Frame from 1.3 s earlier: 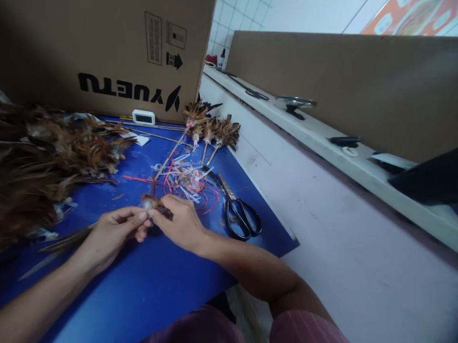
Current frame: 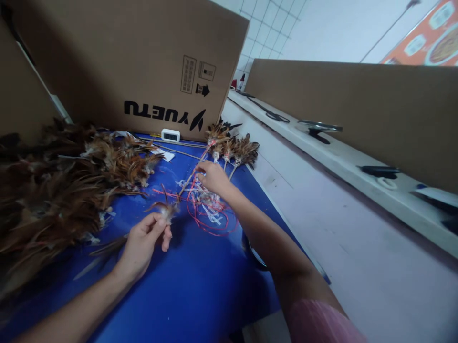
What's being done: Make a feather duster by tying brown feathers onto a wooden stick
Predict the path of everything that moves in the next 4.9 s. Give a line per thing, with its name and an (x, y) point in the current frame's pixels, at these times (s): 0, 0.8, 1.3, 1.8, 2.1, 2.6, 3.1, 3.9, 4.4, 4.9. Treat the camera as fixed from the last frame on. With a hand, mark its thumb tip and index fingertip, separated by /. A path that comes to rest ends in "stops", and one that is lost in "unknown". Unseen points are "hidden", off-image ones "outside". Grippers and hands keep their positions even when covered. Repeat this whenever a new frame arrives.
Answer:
fluffy brown feather bunch: (167, 212) (162, 208) (161, 210) (158, 209) (157, 208) (138, 203) (145, 198) (155, 203) (155, 206) (161, 208)
single brown feather: hidden hidden hidden hidden hidden hidden (120, 133) (192, 223) (183, 226) (192, 218)
black and white cloth: (163, 154) (139, 164) (153, 176) (129, 163) (118, 157) stops
left hand: (167, 219)/(167, 228) (162, 213)/(164, 225) (162, 213)/(164, 228) (159, 211)/(162, 227) (158, 210)/(162, 226) (147, 204)/(149, 217) (149, 204)/(149, 216) (161, 215)/(156, 218) (163, 216)/(161, 220) (166, 219)/(162, 225)
right hand: (197, 174)/(193, 171) (143, 183)/(136, 185) (128, 156)/(134, 146) unknown

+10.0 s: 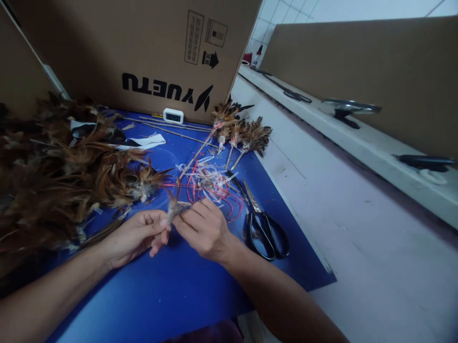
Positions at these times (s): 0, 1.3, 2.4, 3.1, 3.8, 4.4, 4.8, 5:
right hand: (176, 222)/(176, 223) (181, 213)/(175, 213) (182, 218)/(185, 224) (180, 218)/(175, 221) (183, 214)/(177, 216) (179, 223)/(176, 221) (181, 218)/(177, 219) (193, 202)/(188, 191)

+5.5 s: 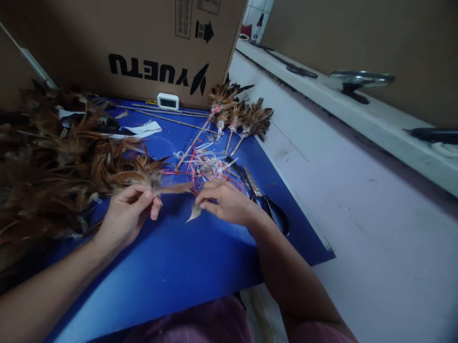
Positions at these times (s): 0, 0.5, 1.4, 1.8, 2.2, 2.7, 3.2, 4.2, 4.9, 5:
fluffy brown feather bunch: (154, 187) (148, 179) (177, 218) (178, 221) (180, 220) (179, 216) (180, 212) (147, 175) (159, 182) (164, 184)
single brown feather: (175, 189) (169, 178) (180, 239) (185, 243) (186, 242) (185, 236) (186, 229) (165, 194) (173, 201) (175, 203)
single brown feather: (195, 212) (187, 212) (209, 195) (196, 209) (191, 213) (191, 214) (192, 214) hidden hidden hidden
left hand: (157, 195)/(153, 199) (156, 190)/(152, 194) (163, 213)/(173, 215) (161, 214)/(173, 217) (162, 215)/(174, 215) (163, 213)/(172, 214) (163, 213)/(172, 213) (150, 187)/(149, 189) (160, 192)/(161, 200) (161, 193)/(163, 202)
right hand: (201, 203)/(196, 206) (192, 211)/(193, 216) (195, 194)/(190, 196) (191, 207)/(183, 212) (187, 210)/(181, 215) (182, 212)/(179, 217) (179, 213)/(182, 218) (187, 191)/(187, 195) (185, 192)/(183, 193) (184, 195)/(182, 197)

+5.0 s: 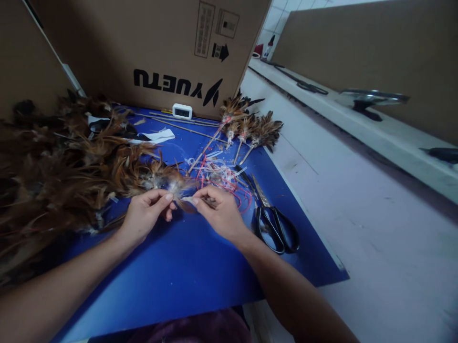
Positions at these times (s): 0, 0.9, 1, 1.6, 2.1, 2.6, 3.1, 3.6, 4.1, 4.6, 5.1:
fluffy brown feather bunch: (177, 188) (185, 194) (185, 195) (186, 196) (186, 197) (175, 185) (182, 195) (188, 199) (197, 203) (197, 209) (190, 221)
single brown feather: (192, 200) (188, 204) (189, 204) (188, 205) (187, 204) (189, 178) hidden hidden hidden hidden hidden
left hand: (174, 196)/(175, 205) (179, 202)/(179, 210) (179, 203)/(180, 210) (179, 204)/(180, 212) (179, 206)/(181, 212) (177, 197)/(175, 203) (182, 203)/(182, 210) (185, 209)/(185, 217) (185, 214)/(187, 223) (187, 219)/(183, 227) (186, 229)/(185, 239)
right hand: (196, 199)/(193, 201) (196, 204)/(193, 210) (196, 204)/(193, 211) (196, 204)/(194, 210) (193, 205)/(191, 210) (209, 188)/(204, 186) (175, 209)/(178, 208) (179, 208)/(186, 218) (185, 210)/(190, 223) (186, 218)/(188, 221) (187, 227)/(191, 231)

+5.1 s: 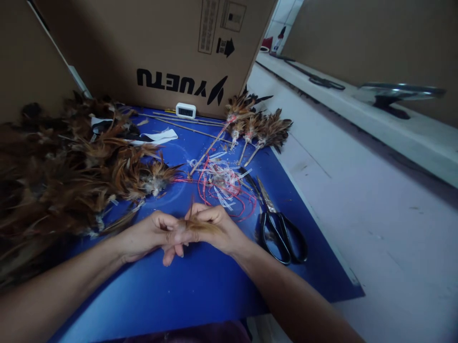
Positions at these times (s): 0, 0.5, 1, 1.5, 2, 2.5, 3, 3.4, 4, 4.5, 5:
fluffy brown feather bunch: (188, 229) (139, 169) (73, 136) (72, 138) (82, 141) (103, 152) (144, 171) (139, 165) (133, 161) (160, 182) (157, 176)
long dark tied feather bundle: (118, 225) (124, 232) (130, 238) (135, 244) (139, 241) stops
short dark tied feather tuft: hidden hidden (146, 181) (146, 181) (146, 181) (146, 181) (161, 177) (170, 175) (173, 190) (186, 208) hidden
tangle of red and white strings: (223, 182) (223, 182) (223, 182) (223, 182) (223, 182) (223, 182) (223, 182) (223, 182) (218, 184) (202, 215) (201, 218)
left hand: (184, 237)/(183, 246) (142, 194)/(143, 197) (93, 162)/(89, 170) (84, 167)/(91, 168) (98, 168)/(100, 169) (113, 173)/(113, 174) (145, 188)/(145, 187) (143, 183)/(141, 183) (138, 179)/(136, 179) (158, 198)/(156, 199) (151, 190)/(151, 191)
right hand: (184, 237)/(189, 240) (172, 215)/(170, 210) (139, 209)/(138, 210) (136, 221)/(131, 217) (143, 209)/(145, 211) (136, 219)/(141, 212) (176, 210)/(173, 211) (189, 179)/(189, 180) (222, 185)/(223, 181) (196, 221)/(195, 224) (221, 161)/(217, 161)

